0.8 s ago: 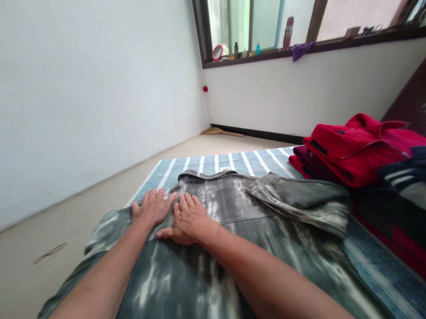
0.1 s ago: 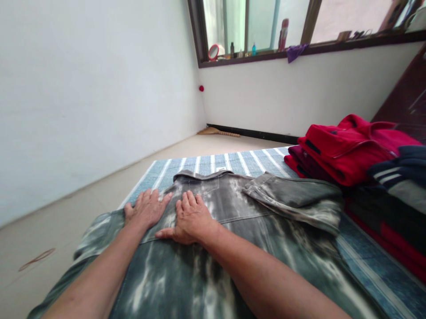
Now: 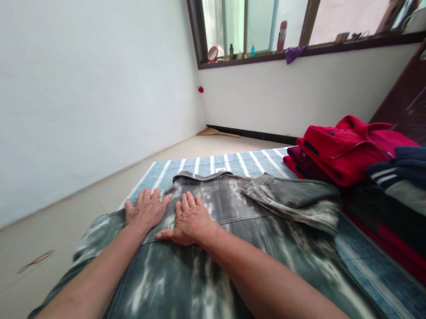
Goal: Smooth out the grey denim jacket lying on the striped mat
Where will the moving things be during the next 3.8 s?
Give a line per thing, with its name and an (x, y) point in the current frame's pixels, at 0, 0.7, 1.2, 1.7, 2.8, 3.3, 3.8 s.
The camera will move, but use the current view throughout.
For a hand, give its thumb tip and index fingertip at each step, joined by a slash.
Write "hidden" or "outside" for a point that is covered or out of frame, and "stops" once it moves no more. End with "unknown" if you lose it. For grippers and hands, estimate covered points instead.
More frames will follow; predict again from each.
left hand: (169, 197)/(161, 191) (177, 198)/(169, 190) (178, 198)/(169, 189) (180, 198)/(169, 189) (177, 197)/(169, 189) (176, 199)/(175, 200) (176, 199)/(177, 198)
right hand: (151, 239)/(177, 201) (158, 234)/(179, 199) (159, 226)/(180, 198) (166, 220)/(184, 194) (163, 218)/(179, 192) (163, 222)/(179, 193) (163, 222)/(179, 192)

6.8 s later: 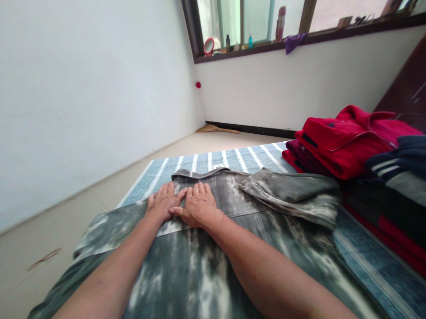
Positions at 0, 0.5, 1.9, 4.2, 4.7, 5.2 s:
left hand: (183, 191)/(173, 183) (184, 190)/(174, 183) (175, 192)/(172, 184) (146, 216)/(147, 212) unknown
right hand: (166, 210)/(189, 187) (169, 210)/(192, 187) (164, 212)/(187, 188) (157, 225)/(177, 196) stops

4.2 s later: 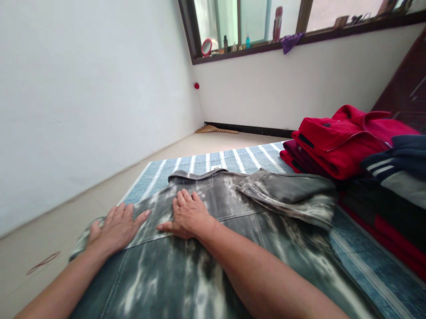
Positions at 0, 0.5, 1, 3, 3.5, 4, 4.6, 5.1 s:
grey tie-dye denim jacket: (214, 245) (213, 246) (214, 246) (213, 245) (214, 246) (211, 255) (211, 259) (211, 260)

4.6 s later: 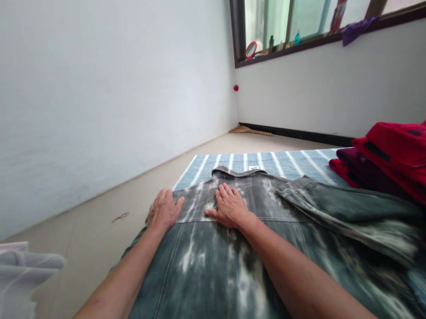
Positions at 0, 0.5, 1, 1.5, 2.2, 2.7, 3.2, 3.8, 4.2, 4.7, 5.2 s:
left hand: (182, 198)/(174, 193) (181, 199)/(176, 202) (176, 199)/(171, 202) (170, 197)/(173, 197) (169, 198)/(168, 197) (184, 196)/(183, 189) (196, 198)/(190, 190) (208, 199)/(202, 189) unknown

